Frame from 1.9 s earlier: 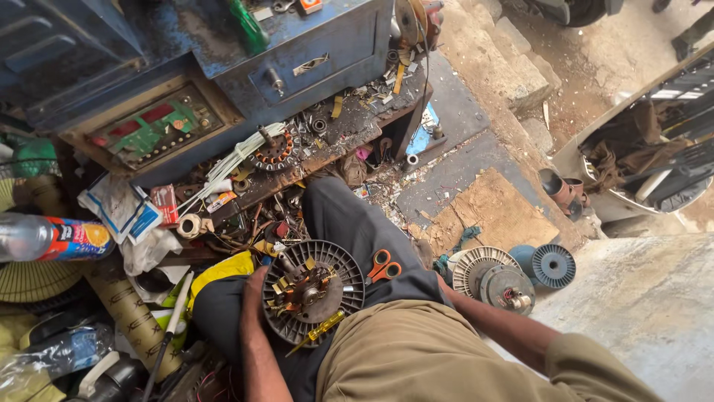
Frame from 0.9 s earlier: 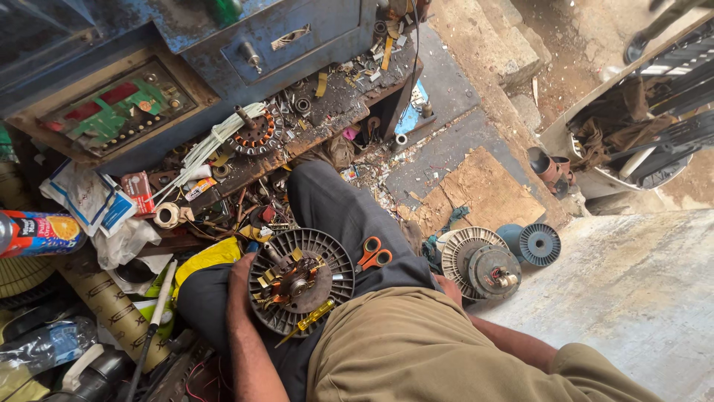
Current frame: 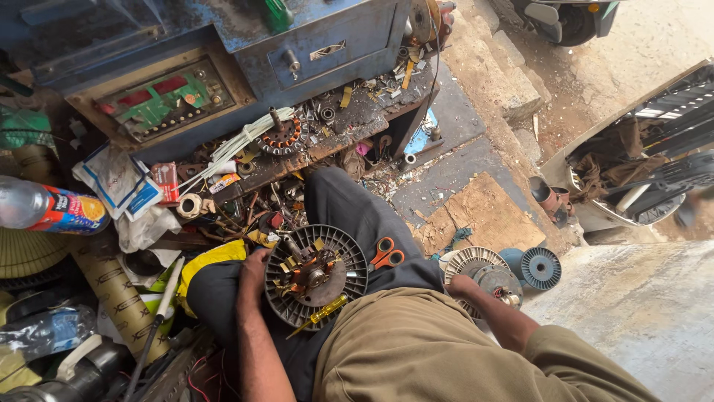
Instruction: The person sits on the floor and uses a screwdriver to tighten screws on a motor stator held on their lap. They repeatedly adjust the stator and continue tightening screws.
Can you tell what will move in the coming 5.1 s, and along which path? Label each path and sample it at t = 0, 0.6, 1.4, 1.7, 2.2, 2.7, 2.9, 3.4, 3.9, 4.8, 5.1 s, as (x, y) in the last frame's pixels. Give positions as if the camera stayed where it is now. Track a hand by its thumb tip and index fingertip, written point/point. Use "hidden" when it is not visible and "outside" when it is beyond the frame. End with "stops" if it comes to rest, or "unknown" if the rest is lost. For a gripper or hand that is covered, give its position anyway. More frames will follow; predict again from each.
motor stator on round ribbed base: (316, 276) (291, 275) (268, 284) (257, 271) (257, 271) (257, 271) (257, 271) (257, 271) (257, 271) (261, 275) (246, 270)
thin copper wire: hidden hidden hidden hidden (263, 206) (265, 221) hidden hidden hidden hidden hidden
left hand: (272, 259)/(272, 252) (236, 277)/(233, 271) (268, 245)/(264, 244) (268, 278)/(264, 279) (280, 286)/(275, 280) (287, 283)/(284, 281) (274, 260)/(266, 264) (280, 269)/(273, 273) (300, 288)/(290, 290) (286, 229)/(275, 229) (277, 273)/(270, 280)
right hand: (425, 286)/(444, 287) (309, 218)/(295, 207) (332, 296)/(317, 294) (268, 233)/(264, 229) (288, 244)/(281, 245) (312, 273)/(300, 275) (278, 236)/(271, 231) (274, 238)/(272, 236) (293, 252)/(287, 248) (351, 243)/(348, 234) (281, 230)/(272, 227)

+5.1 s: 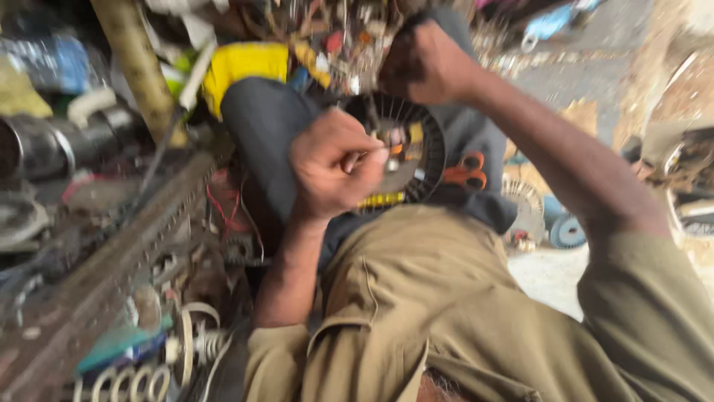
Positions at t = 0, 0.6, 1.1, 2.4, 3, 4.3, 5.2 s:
motor stator on round ribbed base: (393, 148) (393, 148) (393, 148) (376, 161) (373, 158) (378, 186) (381, 179)
left hand: (379, 158)/(364, 160) (378, 122)/(371, 123) (373, 160)/(365, 165) (405, 114)/(386, 106) (398, 131)/(388, 120) (305, 129)/(304, 124) (386, 120)/(371, 118)
right hand: (395, 102)/(386, 91) (397, 98)/(391, 94) (390, 113)/(376, 105) (428, 102)/(425, 98) (440, 147)/(423, 134) (499, 144)/(548, 107) (447, 216)/(459, 201)

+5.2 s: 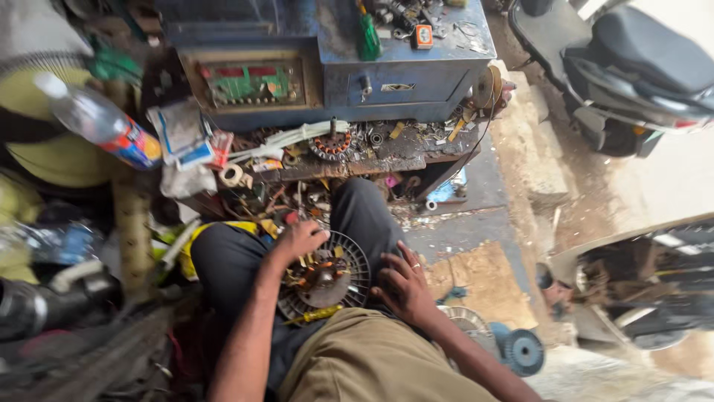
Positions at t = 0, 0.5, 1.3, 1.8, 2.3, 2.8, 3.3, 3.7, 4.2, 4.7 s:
orange-handled scissors: hidden hidden (379, 282) (346, 299) (328, 300) (330, 282) (325, 261) stops
motor stator on round ribbed base: (324, 278) (310, 271) (313, 270) (317, 267) (314, 268) (316, 263) (309, 254) (308, 253) (315, 261) (293, 218)
left hand: (322, 232)/(312, 233) (315, 227)/(306, 227) (319, 224)/(311, 225) (322, 225)/(316, 224) (324, 222)/(320, 222) (321, 225)/(314, 227) (316, 219)/(311, 221) (313, 217)/(308, 219) (317, 217)/(313, 218) (303, 235)/(302, 231)
right hand: (370, 293)/(377, 279) (346, 299)/(354, 294) (394, 304)/(381, 286) (357, 289)/(353, 286) (336, 288)/(341, 279) (340, 295)/(346, 276) (378, 281)/(383, 261) (371, 277)/(376, 263) (344, 252)/(350, 239) (320, 210)/(309, 216)

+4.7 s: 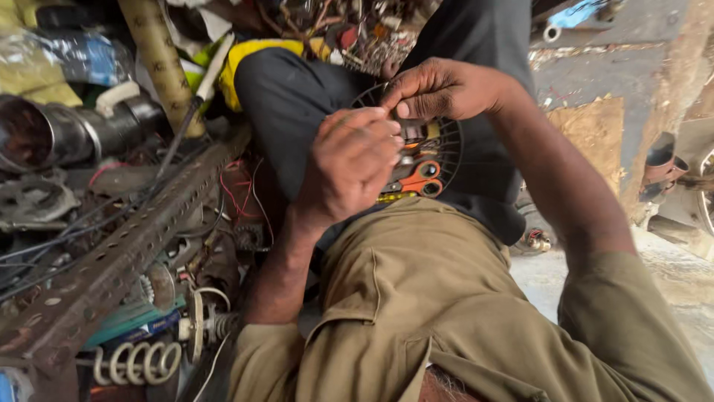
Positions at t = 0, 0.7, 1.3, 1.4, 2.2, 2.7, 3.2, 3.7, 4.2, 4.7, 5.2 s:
motor stator on round ribbed base: (411, 142) (411, 142) (411, 142) (411, 142) (411, 142) (411, 142) (411, 142) (411, 142) (411, 142) (411, 142) (383, 189)
thin copper wire: (387, 103) (375, 112) (365, 120) (429, 62) hidden hidden (415, 24) (425, 43) (403, 82) (381, 121) hidden
left hand: (385, 155)/(384, 149) (386, 118)/(384, 113) (386, 115)/(378, 114) (380, 169)/(373, 172) (425, 102)/(406, 95) (404, 133)/(388, 133) (382, 151)/(375, 152) (401, 189)/(390, 184) (407, 167)/(410, 153) (407, 112)/(394, 113) (399, 149)/(393, 144)
right hand: (405, 112)/(387, 117) (437, 204)/(420, 195) (428, 203)/(431, 199) (409, 163)/(419, 157) (434, 96)/(429, 88) (413, 111)/(412, 105) (414, 104)/(411, 95) (419, 129)/(420, 125) (424, 180)/(414, 171) (441, 212)/(422, 200) (443, 221)/(442, 209)

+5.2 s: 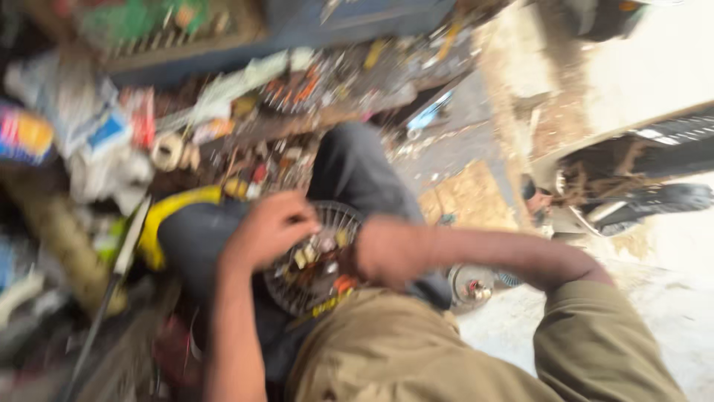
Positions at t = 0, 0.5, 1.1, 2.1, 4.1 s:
motor stator on round ribbed base: (316, 258) (320, 228) (307, 244) (301, 232) (323, 218)
left hand: (327, 220)/(320, 217) (340, 250)/(340, 245) (329, 203)/(317, 198) (311, 180)/(309, 176) (310, 220)/(303, 217)
right hand: (382, 272)/(378, 262) (348, 247)/(327, 241) (332, 185)/(329, 181) (352, 183)/(347, 183) (328, 167)/(327, 163)

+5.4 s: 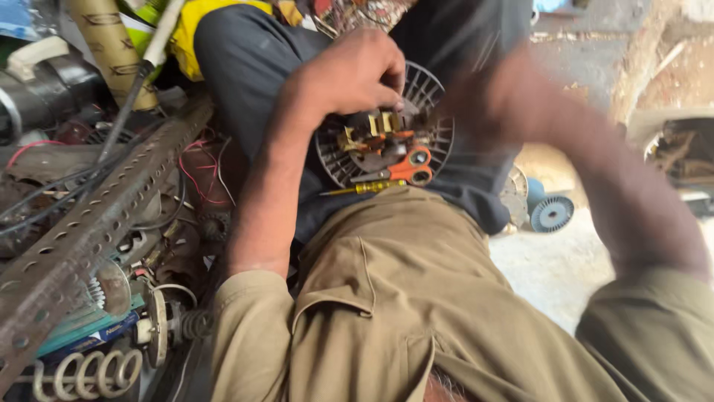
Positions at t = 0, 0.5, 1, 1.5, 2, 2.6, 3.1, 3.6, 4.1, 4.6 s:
motor stator on round ribbed base: (383, 128) (386, 137) (410, 110) stops
thin copper wire: hidden hidden hidden hidden hidden hidden hidden (446, 41) (389, 132) hidden
left hand: (426, 79)/(414, 66) (424, 87)/(408, 76) (417, 101)/(404, 94) (398, 107)/(383, 105) (388, 129)/(380, 128) (387, 121)/(378, 118) (393, 146)/(387, 141) (387, 135)/(378, 139) (419, 125)/(419, 121) (288, 103)/(283, 103)
right hand: (462, 126)/(465, 122) (438, 90)/(427, 81) (428, 60)/(427, 55) (421, 63)/(415, 56) (423, 74)/(415, 67) (418, 76)/(411, 68) (419, 102)/(407, 91) (434, 144)/(412, 129) (447, 183)/(420, 162) (480, 116)/(511, 77)

